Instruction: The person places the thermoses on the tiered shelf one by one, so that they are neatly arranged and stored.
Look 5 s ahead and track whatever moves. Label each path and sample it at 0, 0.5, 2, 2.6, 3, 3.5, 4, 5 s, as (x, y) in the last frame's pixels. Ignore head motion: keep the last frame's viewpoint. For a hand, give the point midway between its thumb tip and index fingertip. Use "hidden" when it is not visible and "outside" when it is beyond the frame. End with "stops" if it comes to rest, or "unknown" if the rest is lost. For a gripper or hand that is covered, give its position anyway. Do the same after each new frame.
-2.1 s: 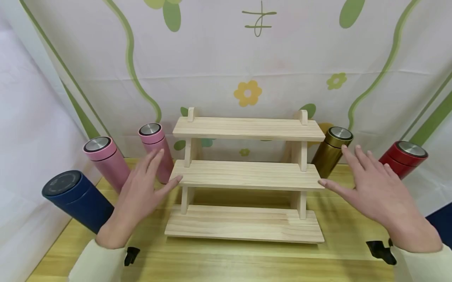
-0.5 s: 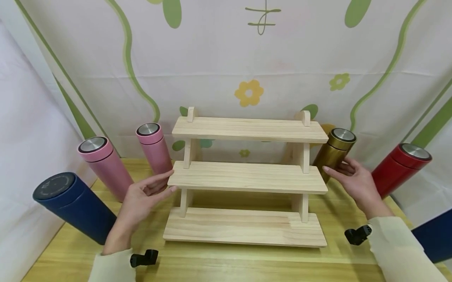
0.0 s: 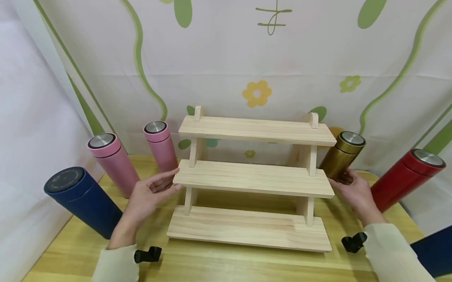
gold thermos: (340, 157) (340, 158) (350, 160) (353, 155) (361, 151) (374, 143) (374, 139) (343, 130)
right hand: (337, 171) (336, 172) (343, 172) (346, 171) (351, 168) (358, 162) (355, 159) (327, 151)

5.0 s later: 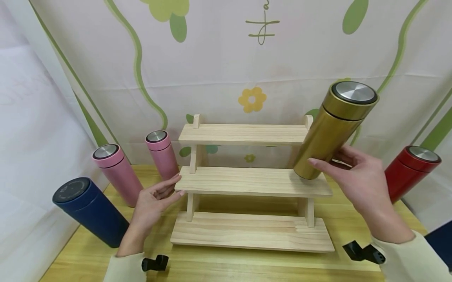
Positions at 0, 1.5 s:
gold thermos: (333, 130) (285, 107)
right hand: (321, 152) (275, 130)

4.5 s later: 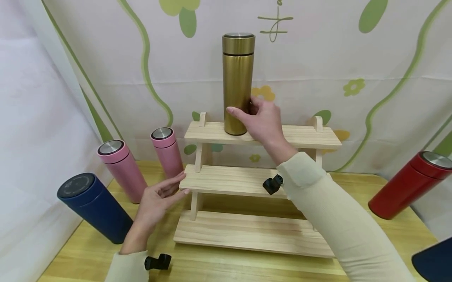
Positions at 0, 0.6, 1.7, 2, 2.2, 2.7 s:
right hand: (234, 102) (238, 101) (298, 135) (306, 147) (311, 155) (321, 170)

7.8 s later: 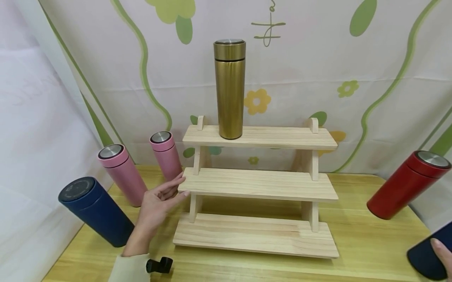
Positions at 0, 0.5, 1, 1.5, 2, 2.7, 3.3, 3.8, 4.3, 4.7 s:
navy blue thermos with silver top: hidden hidden (427, 220) (417, 202) (413, 186) (406, 157) (393, 147) (383, 139) (363, 130) (347, 130)

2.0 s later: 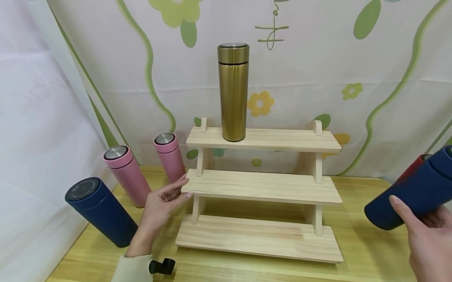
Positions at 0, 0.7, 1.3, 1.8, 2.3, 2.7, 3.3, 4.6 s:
navy blue thermos with silver top: (420, 190) (411, 160) (398, 150) (387, 142) (367, 133) (351, 132) (340, 129) (313, 97)
right hand: (411, 196) (396, 174) (382, 165) (370, 158) (350, 149) (339, 146) (330, 142) (305, 106)

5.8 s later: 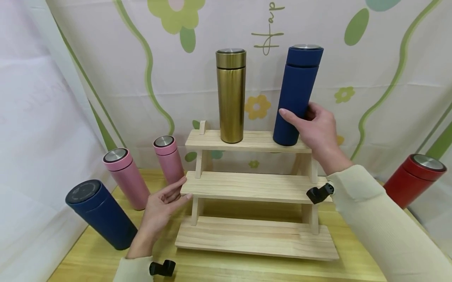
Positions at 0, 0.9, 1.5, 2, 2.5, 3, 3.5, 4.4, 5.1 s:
right hand: (291, 104) (315, 130) (330, 162) (339, 177) (343, 187) (354, 191) (385, 190) (417, 203) (401, 197)

